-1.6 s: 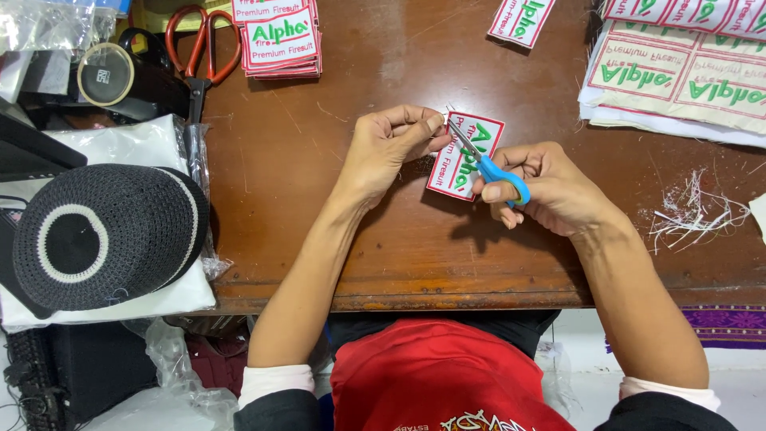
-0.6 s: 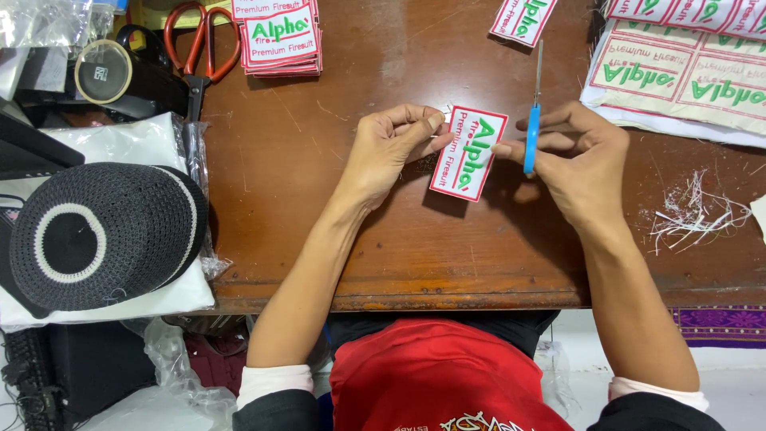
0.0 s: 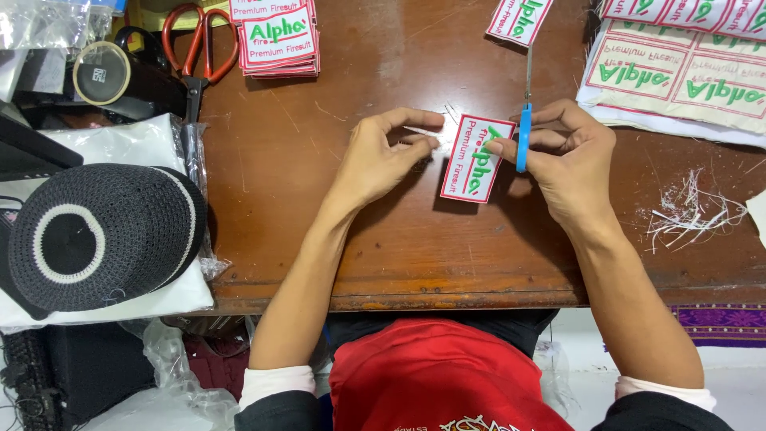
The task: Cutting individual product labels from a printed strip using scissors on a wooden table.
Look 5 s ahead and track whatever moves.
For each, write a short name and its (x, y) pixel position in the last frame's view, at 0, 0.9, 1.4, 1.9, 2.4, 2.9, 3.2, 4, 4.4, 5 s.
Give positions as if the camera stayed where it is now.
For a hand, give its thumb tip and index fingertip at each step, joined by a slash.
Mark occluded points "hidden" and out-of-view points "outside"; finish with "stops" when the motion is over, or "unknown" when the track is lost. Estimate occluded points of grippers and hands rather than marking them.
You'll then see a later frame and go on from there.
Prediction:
white Alpha label with red border: (476, 159) (471, 165) (469, 168) (473, 147) (475, 131) (472, 135) (464, 141) stops
small blue-handled scissors: (527, 113) (519, 120) (514, 122) (523, 115) (528, 113) (523, 115) (516, 122) (516, 122) (508, 128) (514, 124)
left hand: (440, 145)/(440, 120) (464, 133)/(461, 113) (458, 133)/(457, 119) (455, 136)/(447, 99) (408, 98)/(401, 77) (426, 108)/(423, 102) (431, 93)/(436, 86) (434, 114)/(429, 98) (447, 129)/(439, 92) (399, 124)/(418, 82)
right hand: (483, 145)/(518, 123) (476, 154)/(509, 126) (476, 153)/(505, 130) (485, 143)/(506, 125) (493, 149)/(528, 134) (487, 148)/(513, 126) (482, 153)/(508, 129) (482, 152)/(506, 132) (477, 159)/(500, 138) (480, 155)/(504, 133)

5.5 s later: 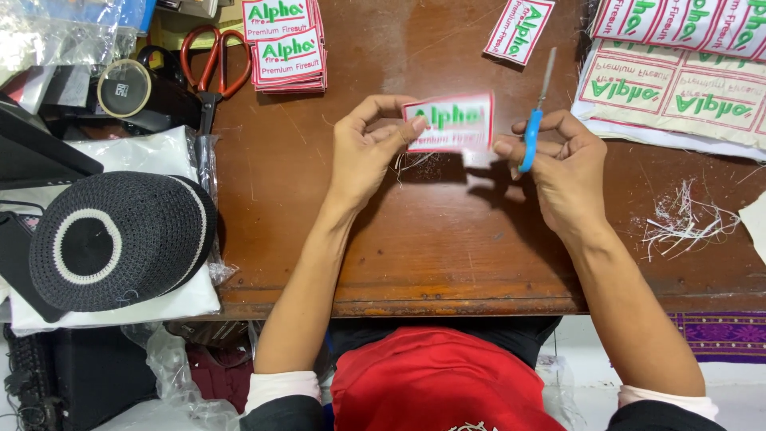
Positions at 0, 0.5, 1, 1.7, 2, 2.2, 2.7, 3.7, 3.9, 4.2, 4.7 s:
white Alpha label with red border: (449, 125) (494, 123) (493, 124) (487, 131) (483, 134) (489, 130) (469, 170) (439, 133) (407, 115) (398, 114) (408, 118)
small blue-handled scissors: (536, 116) (539, 125) (539, 125) (530, 129) (525, 131) (530, 129) (503, 144) (520, 134) (501, 146) (470, 172) (470, 171)
left hand: (428, 123)/(415, 103) (465, 145)/(453, 141) (422, 108)/(438, 114) (413, 106)/(428, 119) (447, 145)/(443, 142) (432, 125)/(431, 124) (460, 180)/(477, 138) (472, 154)/(460, 143) (444, 128)/(428, 125) (443, 128)/(424, 123) (446, 137)/(428, 123)
right hand: (499, 140)/(523, 128) (488, 144)/(522, 133) (486, 147)/(523, 133) (481, 150)/(519, 135) (485, 143)/(519, 129) (485, 146)/(521, 131) (470, 182)/(475, 160) (478, 160)/(506, 141) (461, 184)/(487, 154) (450, 216)/(462, 183) (449, 210)/(460, 181)

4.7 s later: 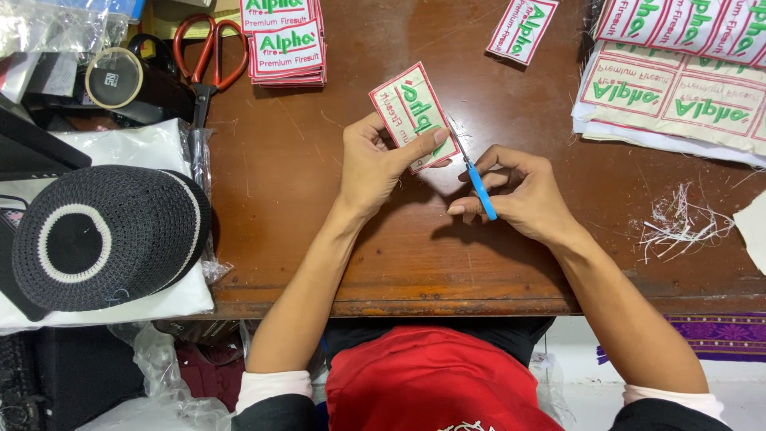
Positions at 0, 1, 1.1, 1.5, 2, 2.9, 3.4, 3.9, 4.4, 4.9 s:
white Alpha label with red border: (413, 116) (415, 115) (414, 114) (406, 109) (416, 114) (455, 141) (457, 137) (453, 143) (460, 185) (462, 188)
small blue-handled scissors: (473, 171) (471, 170) (471, 169) (472, 172) (511, 140) (550, 124) (518, 142) (509, 148) (527, 134) (522, 134)
left hand: (451, 137)/(433, 122) (446, 132)/(430, 118) (447, 132)/(432, 118) (440, 124)/(425, 113) (445, 132)/(425, 108) (459, 153)/(475, 132) (471, 156)/(483, 139) (429, 123)/(422, 85) (478, 166)/(474, 129) (456, 134)/(459, 134)
right hand: (451, 210)/(462, 182) (447, 208)/(459, 183) (448, 208)/(460, 183) (449, 214)/(460, 185) (473, 167)/(492, 152) (503, 140)/(533, 132) (480, 173)/(513, 158) (477, 179)/(510, 158) (486, 157)/(517, 138) (484, 158)/(510, 144)

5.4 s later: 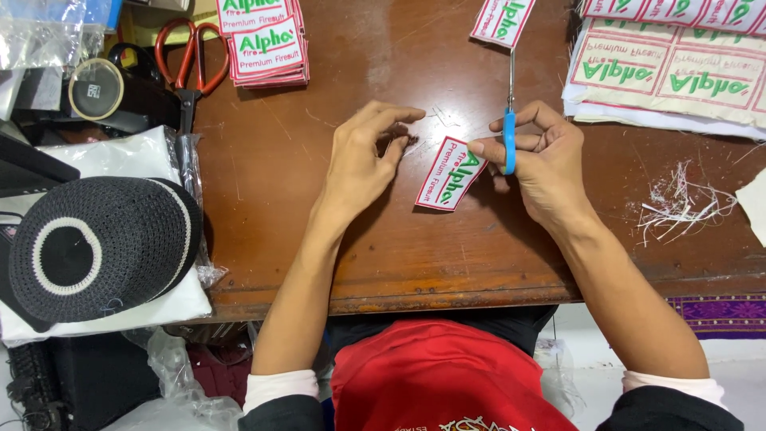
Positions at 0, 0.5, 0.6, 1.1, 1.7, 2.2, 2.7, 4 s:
white Alpha label with red border: (450, 174) (450, 172) (452, 170) (474, 147) (486, 122) (486, 129) (493, 96) (485, 104)
small blue-handled scissors: (510, 116) (514, 114) (519, 111) (550, 104) (582, 89) (578, 89) (523, 113) (519, 114)
left hand: (409, 139)/(423, 117) (452, 151)/(449, 138) (451, 159)/(448, 150) (446, 166)/(446, 149) (429, 128)/(432, 134) (438, 141)/(438, 143) (443, 127)/(441, 132) (439, 129)/(437, 137)
right hand: (470, 144)/(497, 130) (473, 140)/(499, 128) (476, 137)/(504, 125) (497, 111)/(530, 103) (527, 102)/(561, 100) (524, 105)/(559, 104) (473, 133)/(511, 123) (467, 137)/(509, 122)

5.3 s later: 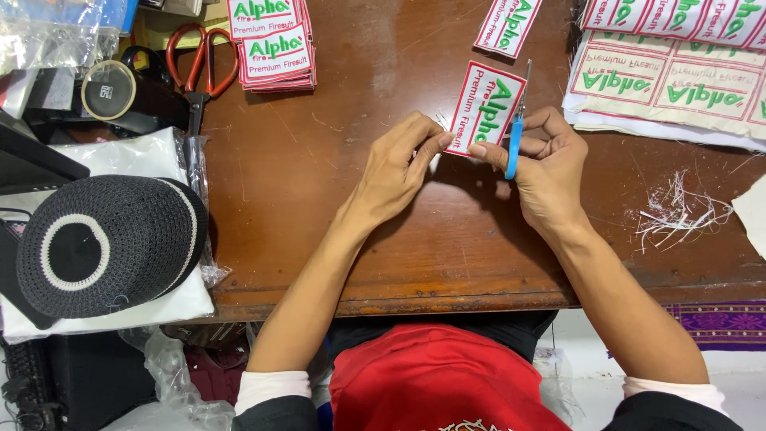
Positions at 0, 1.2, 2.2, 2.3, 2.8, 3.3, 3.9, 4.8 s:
white Alpha label with red border: (485, 111) (483, 125) (438, 127) (437, 128) (433, 125) (437, 127) (440, 129) (432, 122)
small blue-handled scissors: (518, 121) (506, 131) (523, 123) (520, 124) (529, 116) (535, 113) (515, 121) (534, 111)
left hand: (449, 138)/(443, 147) (462, 152)/(469, 122) (466, 149)/(447, 120) (468, 158)/(450, 133) (461, 151)/(446, 132) (462, 152)/(448, 131) (464, 153)/(452, 129) (458, 149)/(444, 127)
right hand: (471, 144)/(509, 131) (466, 157)/(475, 141) (478, 149)/(509, 129) (474, 150)/(510, 129) (481, 138)/(517, 124) (490, 127)/(526, 116) (469, 146)/(505, 128) (490, 128)/(528, 115)

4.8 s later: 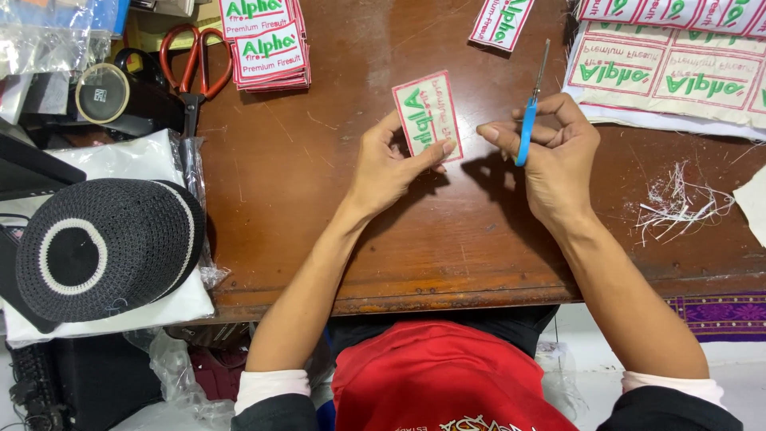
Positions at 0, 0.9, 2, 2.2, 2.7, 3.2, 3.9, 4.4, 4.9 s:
white Alpha label with red border: (427, 120) (386, 94) (388, 94) (396, 99) (395, 98) (406, 102) (405, 101) (404, 101) (414, 106)
small blue-handled scissors: (530, 107) (462, 166) (461, 163) (463, 161) (464, 158) (463, 158) (463, 158) (467, 155) (468, 151)
left hand: (454, 146)/(439, 124) (426, 125)/(401, 102) (428, 125)/(405, 102) (435, 130)/(412, 106) (435, 129)/(412, 105) (441, 134)/(420, 108) (439, 133)/(417, 107) (441, 133)/(419, 105) (449, 140)/(427, 113)
right hand: (486, 124)/(524, 110) (442, 205)/(452, 178) (440, 203)/(452, 177) (439, 201)/(451, 174) (439, 194)/(454, 172) (437, 198)/(453, 172) (438, 198)/(454, 172) (440, 194)/(457, 170) (440, 183)/(461, 166)

